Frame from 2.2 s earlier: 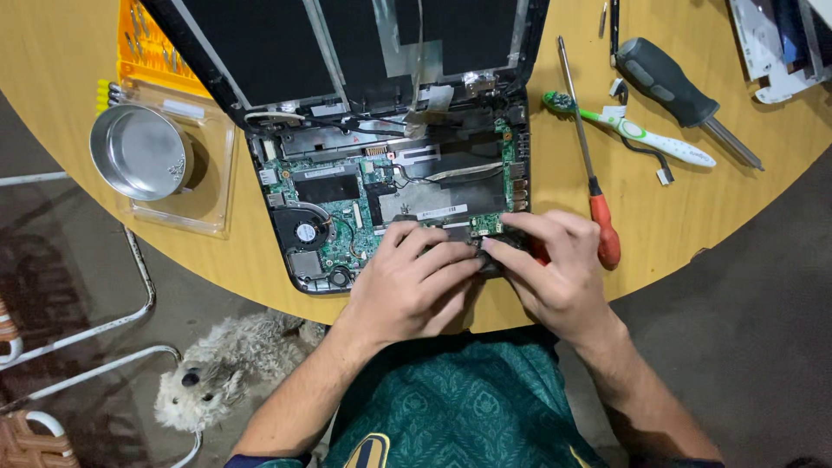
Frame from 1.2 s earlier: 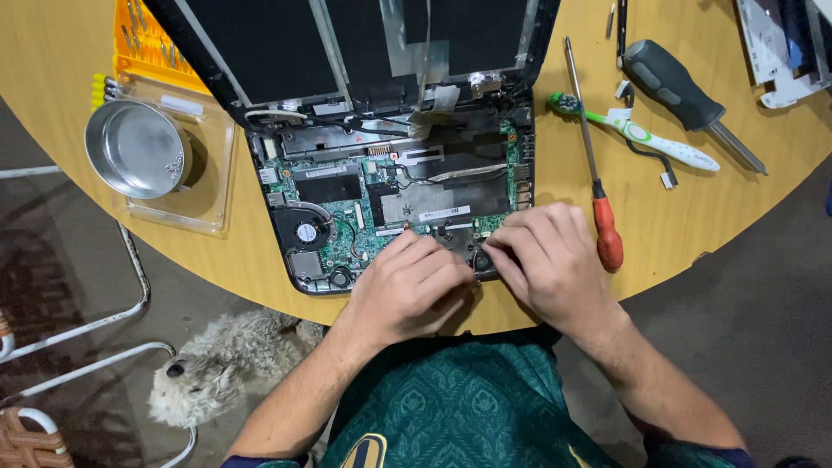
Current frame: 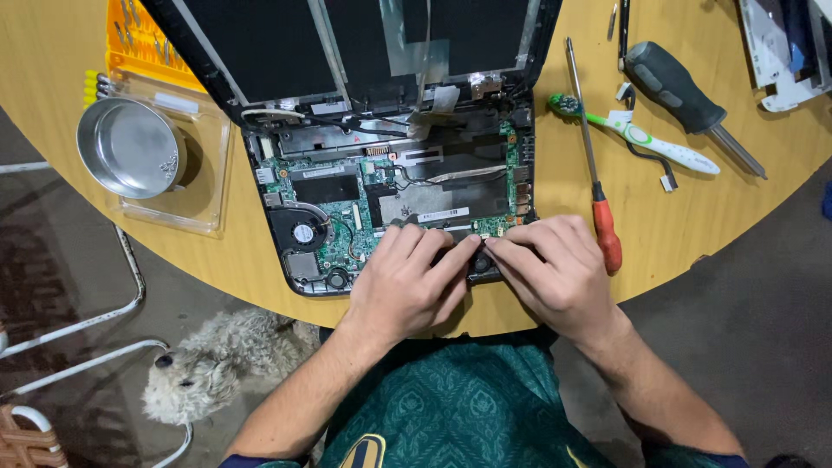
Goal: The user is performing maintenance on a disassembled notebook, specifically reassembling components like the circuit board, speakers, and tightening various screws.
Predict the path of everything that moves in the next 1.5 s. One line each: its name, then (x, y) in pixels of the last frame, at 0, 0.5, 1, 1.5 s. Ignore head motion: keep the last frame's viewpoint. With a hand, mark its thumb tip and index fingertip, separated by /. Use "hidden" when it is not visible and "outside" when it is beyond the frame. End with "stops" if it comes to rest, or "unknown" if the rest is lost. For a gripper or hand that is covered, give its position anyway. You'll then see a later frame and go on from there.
right hand: (494, 245)/(491, 247) (489, 256)/(487, 248) (483, 247)/(483, 243) (477, 242)/(479, 241)

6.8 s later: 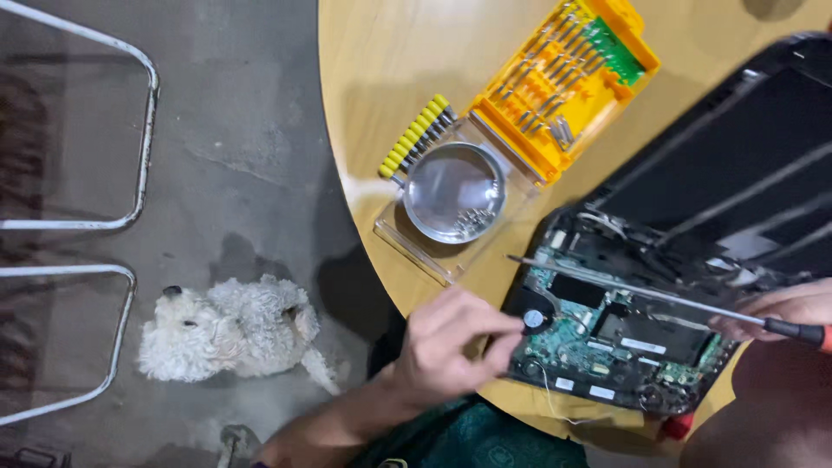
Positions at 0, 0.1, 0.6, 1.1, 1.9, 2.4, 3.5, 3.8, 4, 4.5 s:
open black laptop: (670, 266) (670, 266) (670, 266) (670, 266) (670, 266) (670, 266) (668, 295) (712, 327) (727, 338) (670, 290)
long red-handled screwdriver: hidden (758, 336) outside outside outside outside (805, 421) (821, 444) outside outside
tiny metal screw: hidden hidden (735, 429) (686, 391) hidden hidden hidden hidden hidden (740, 439)
left hand: (516, 328)/(517, 325) (544, 337)/(535, 312) (731, 432)/(735, 422) outside/(784, 448) (649, 385)/(657, 380) (664, 397)/(678, 378) (621, 356)/(608, 301) (672, 406)/(651, 332) (685, 411)/(662, 337) (581, 328)/(568, 281)

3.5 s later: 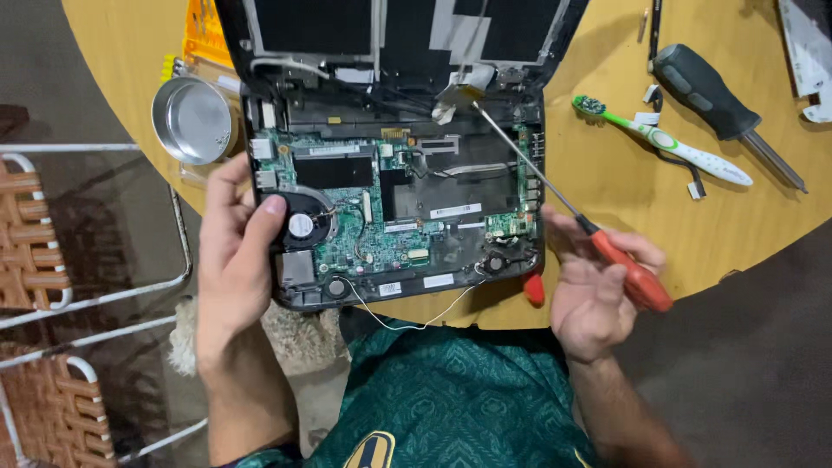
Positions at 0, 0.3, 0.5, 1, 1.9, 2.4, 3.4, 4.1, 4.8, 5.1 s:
open black laptop: (398, 143) (374, 147) (374, 149) (404, 138) (450, 130) stops
long red-handled screwdriver: (580, 218) (623, 241) (678, 264) (687, 325) (725, 330) (724, 367) (787, 424) outside outside outside
short red-orange bit driver: (534, 287) (534, 287) (534, 287) (534, 287) (534, 287) (395, 288) (502, 313) (685, 167) stops
tiny metal screw: hidden hidden hidden (517, 262) (519, 272) (534, 325) (569, 361) (625, 340) (603, 343) (587, 331)
left hand: (279, 201)/(268, 159) (252, 216)/(231, 160) (255, 214)/(232, 160) (290, 198)/(278, 162) (320, 215)/(317, 218) (418, 298)/(381, 297) (482, 345)/(467, 335) (642, 354)/(674, 324) (609, 355)/(609, 347) (590, 338)/(596, 331)
right hand: (618, 266)/(615, 243) (693, 290)/(674, 256) (760, 311)/(736, 268) (808, 380)/(767, 333) outside/(812, 334) outside/(795, 364) outside outside outside outside

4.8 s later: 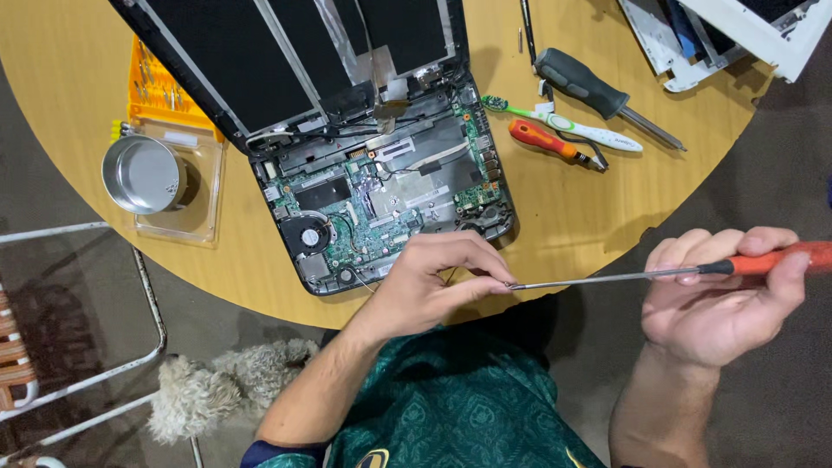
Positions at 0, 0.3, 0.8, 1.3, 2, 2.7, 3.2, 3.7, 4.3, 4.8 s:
long red-handled screwdriver: (699, 269) (685, 268) (686, 268) (685, 270) (679, 270) (698, 282) (703, 303) (707, 310) (706, 297) (731, 284)
tiny metal screw: (512, 287) (499, 281) (499, 275) (497, 275) (498, 272) (497, 276) (494, 266) (497, 263) (494, 263) (524, 246)
left hand: (507, 287)/(509, 283) (494, 280)/(497, 274) (491, 278)/(497, 270) (490, 275)/(494, 269) (492, 280)/(492, 267) (482, 271)/(489, 267) (489, 267)/(502, 266) (494, 264)/(504, 261) (499, 265)/(504, 264) (480, 267)/(469, 212)
right hand: (801, 261)/(745, 245) (791, 263)/(736, 247) (792, 265)/(741, 248) (792, 267)/(740, 249) (787, 269)/(737, 251) (800, 296)/(753, 267) (807, 334)/(764, 294) (813, 353)/(772, 300) (642, 290)/(615, 274) (682, 272)/(649, 260)

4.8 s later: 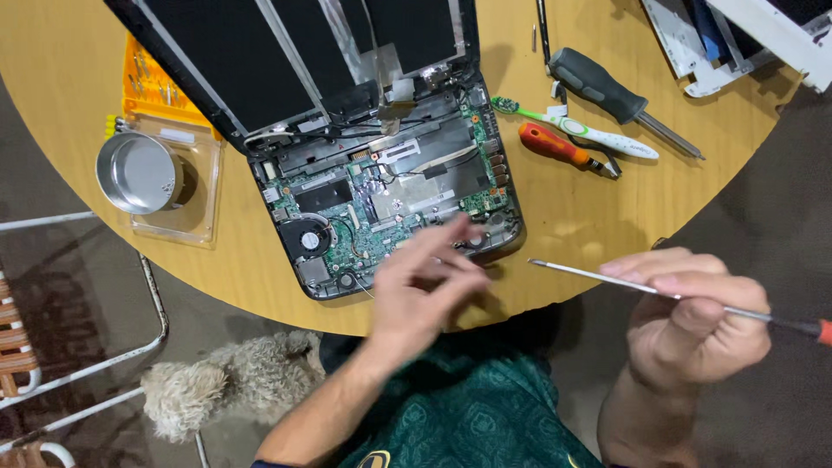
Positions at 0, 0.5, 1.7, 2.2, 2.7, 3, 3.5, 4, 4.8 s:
long red-handled screwdriver: (754, 316) (742, 284) (612, 263) (608, 264) (602, 267) (605, 276) (639, 265) (625, 271) (588, 285)
tiny metal screw: (532, 261) (527, 244) (460, 218) (459, 219) (458, 217) (457, 220) (471, 221) (454, 230) (447, 231)
left hand: (485, 280)/(475, 224) (451, 223)/(457, 209) (444, 238)/(454, 226) (444, 238)/(453, 226) (446, 236)/(454, 227) (454, 232)/(452, 229) (458, 234)/(440, 231) (466, 250)/(443, 237) (447, 248)/(437, 236)
right hand: (702, 301)/(665, 282) (688, 270)/(654, 258) (546, 243)/(531, 239) (545, 244)/(529, 239) (536, 247)/(523, 239) (540, 252)/(525, 243) (574, 252)/(552, 242) (562, 261)/(538, 253) (521, 267)/(508, 254)

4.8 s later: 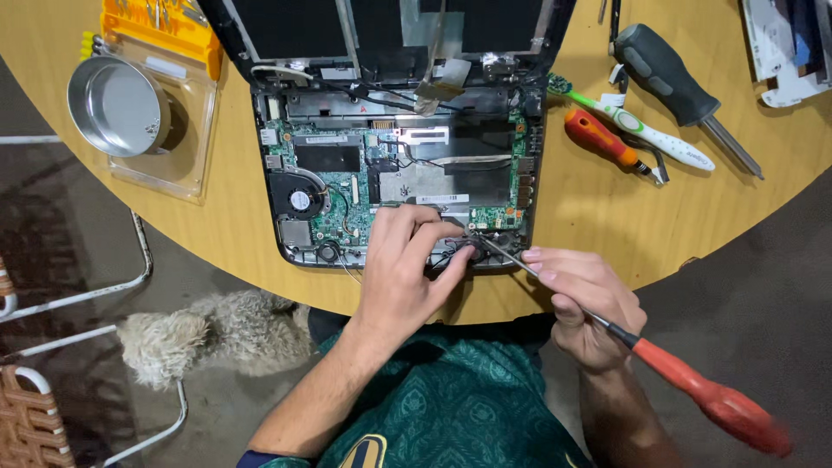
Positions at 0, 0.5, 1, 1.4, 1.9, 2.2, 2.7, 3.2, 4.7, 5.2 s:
long red-handled screwdriver: (624, 337) (612, 336) (606, 335) (592, 342) (562, 360) (578, 365) (575, 358) (582, 365) (572, 365) (571, 363)
right hand: (552, 296)/(537, 275) (542, 296)/(528, 274) (536, 295)/(524, 272) (527, 303)/(517, 276) (501, 312)/(496, 287) (517, 324)/(508, 292) (515, 320)/(508, 288) (518, 327)/(511, 294) (514, 327)/(505, 296) (512, 325)/(504, 293)

